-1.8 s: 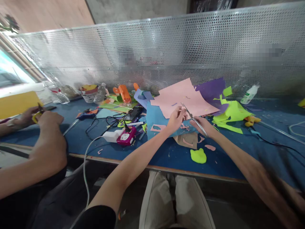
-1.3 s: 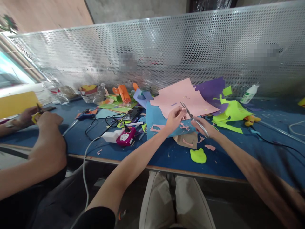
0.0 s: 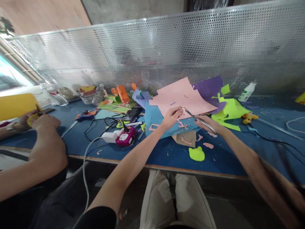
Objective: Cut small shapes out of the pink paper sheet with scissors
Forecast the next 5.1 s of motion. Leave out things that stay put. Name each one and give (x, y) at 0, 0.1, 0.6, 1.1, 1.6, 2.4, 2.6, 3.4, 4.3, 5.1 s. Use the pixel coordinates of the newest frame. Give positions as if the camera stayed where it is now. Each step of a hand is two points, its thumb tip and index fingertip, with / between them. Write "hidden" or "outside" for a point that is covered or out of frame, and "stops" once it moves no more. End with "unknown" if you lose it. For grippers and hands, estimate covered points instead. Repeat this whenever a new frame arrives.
silver metal scissors: (195, 118) (196, 118) (196, 118) (201, 108) (200, 110) (193, 117) (192, 118) (192, 117) (202, 111) (194, 116)
small pink paper piece: (183, 111) (183, 111) (184, 113) (188, 116) (189, 117) (181, 105) (181, 106) (182, 108) (190, 117) (181, 106)
left hand: (185, 109)/(180, 117) (187, 110)/(182, 118) (187, 112)/(184, 118) (190, 113)/(186, 120) (190, 116)/(186, 122) (181, 105)/(181, 112) (183, 107)/(182, 114) (184, 107)/(182, 114) (187, 117)/(185, 122) (180, 105)/(179, 112)
right hand: (193, 123)/(197, 125) (194, 122)/(197, 126) (193, 123)/(203, 125) (192, 114)/(195, 115) (191, 116)/(196, 115) (188, 123)/(193, 123) (188, 123)/(192, 124) (188, 123)/(195, 125) (191, 117)/(197, 116) (189, 122)/(193, 123)

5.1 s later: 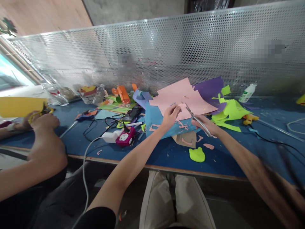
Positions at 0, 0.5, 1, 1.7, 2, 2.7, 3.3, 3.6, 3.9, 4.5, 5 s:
silver metal scissors: (194, 117) (193, 119) (194, 120) (200, 111) (206, 107) (200, 110) (197, 110) (197, 111) (196, 114) (191, 119) (191, 118)
small pink paper piece: (182, 107) (182, 109) (182, 109) (181, 107) (189, 117) (189, 116) (190, 117) (190, 119) (182, 107) (185, 113) (185, 113)
left hand: (180, 106)/(180, 113) (183, 109)/(182, 116) (183, 110)/(182, 116) (180, 106)/(179, 113) (186, 116)/(184, 122) (190, 121)/(188, 120) (189, 117)/(189, 121) (193, 121)/(189, 126) (184, 107)/(183, 114) (187, 111)/(185, 118) (187, 110)/(184, 118)
right hand: (189, 123)/(193, 124) (190, 124)/(193, 128) (192, 123)/(195, 129) (194, 114)/(197, 118) (193, 115)/(196, 116) (191, 118)/(197, 114) (190, 119)/(194, 114) (190, 118)/(194, 117) (193, 119)/(193, 122) (189, 123)/(190, 126) (187, 124)/(189, 125)

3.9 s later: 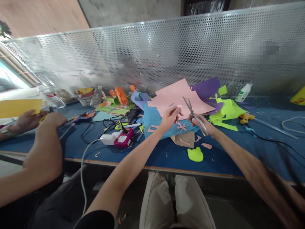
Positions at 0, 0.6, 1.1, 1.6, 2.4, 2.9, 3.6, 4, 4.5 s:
silver metal scissors: (193, 114) (189, 119) (189, 118) (189, 118) (194, 112) (198, 111) (192, 115) (191, 119) (191, 118)
small pink paper piece: (180, 108) (183, 114) (183, 114) (183, 115) (182, 112) (187, 117) (177, 104) (178, 106) (180, 107)
left hand: (182, 108)/(181, 114) (185, 111)/(183, 118) (184, 111)/(182, 118) (183, 110)/(182, 118) (184, 111)/(181, 119) (188, 117)/(185, 123) (180, 107)/(180, 113) (182, 108)/(183, 112) (184, 109)/(182, 115)
right hand: (190, 119)/(191, 122) (187, 124)/(188, 126) (185, 124)/(187, 125) (187, 124)/(187, 127) (188, 117)/(190, 121) (188, 117)/(194, 116) (186, 121)/(191, 121) (186, 124)/(190, 125) (188, 122)/(192, 127)

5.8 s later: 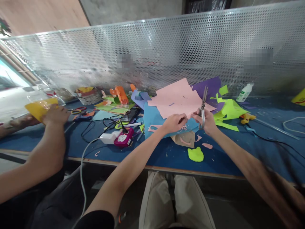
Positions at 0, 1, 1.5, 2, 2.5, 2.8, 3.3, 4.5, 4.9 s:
silver metal scissors: (203, 108) (191, 119) (192, 119) (192, 119) (192, 118) (190, 118) (190, 118) (204, 106) (204, 106)
small pink paper piece: (189, 116) (183, 108) (185, 111) (186, 111) (184, 109) (183, 105) (184, 106) (189, 118) (188, 116)
left hand: (187, 119)/(185, 123) (180, 112)/(180, 118) (183, 114)/(180, 120) (183, 114)/(180, 120) (180, 112)/(180, 118) (181, 110)/(182, 116) (182, 111)/(183, 117) (184, 121)/(178, 124) (182, 121)/(183, 122)
right hand: (191, 116)/(197, 115) (188, 125)/(191, 127) unknown

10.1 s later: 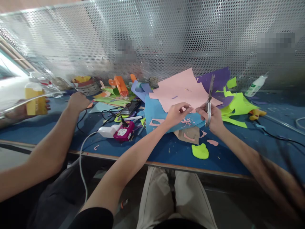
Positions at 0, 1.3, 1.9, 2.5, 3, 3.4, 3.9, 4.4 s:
silver metal scissors: (209, 101) (201, 113) (201, 114) (205, 107) (197, 112) stops
small pink paper piece: (193, 110) (189, 107) (189, 108) (190, 108) (188, 106) stops
right hand: (196, 110)/(201, 109) (196, 120)/(200, 121) (196, 119)/(203, 122) (199, 112)/(201, 114) (195, 119)/(196, 121) (196, 119)/(197, 123) (196, 118)/(197, 122) (195, 118)/(195, 122)

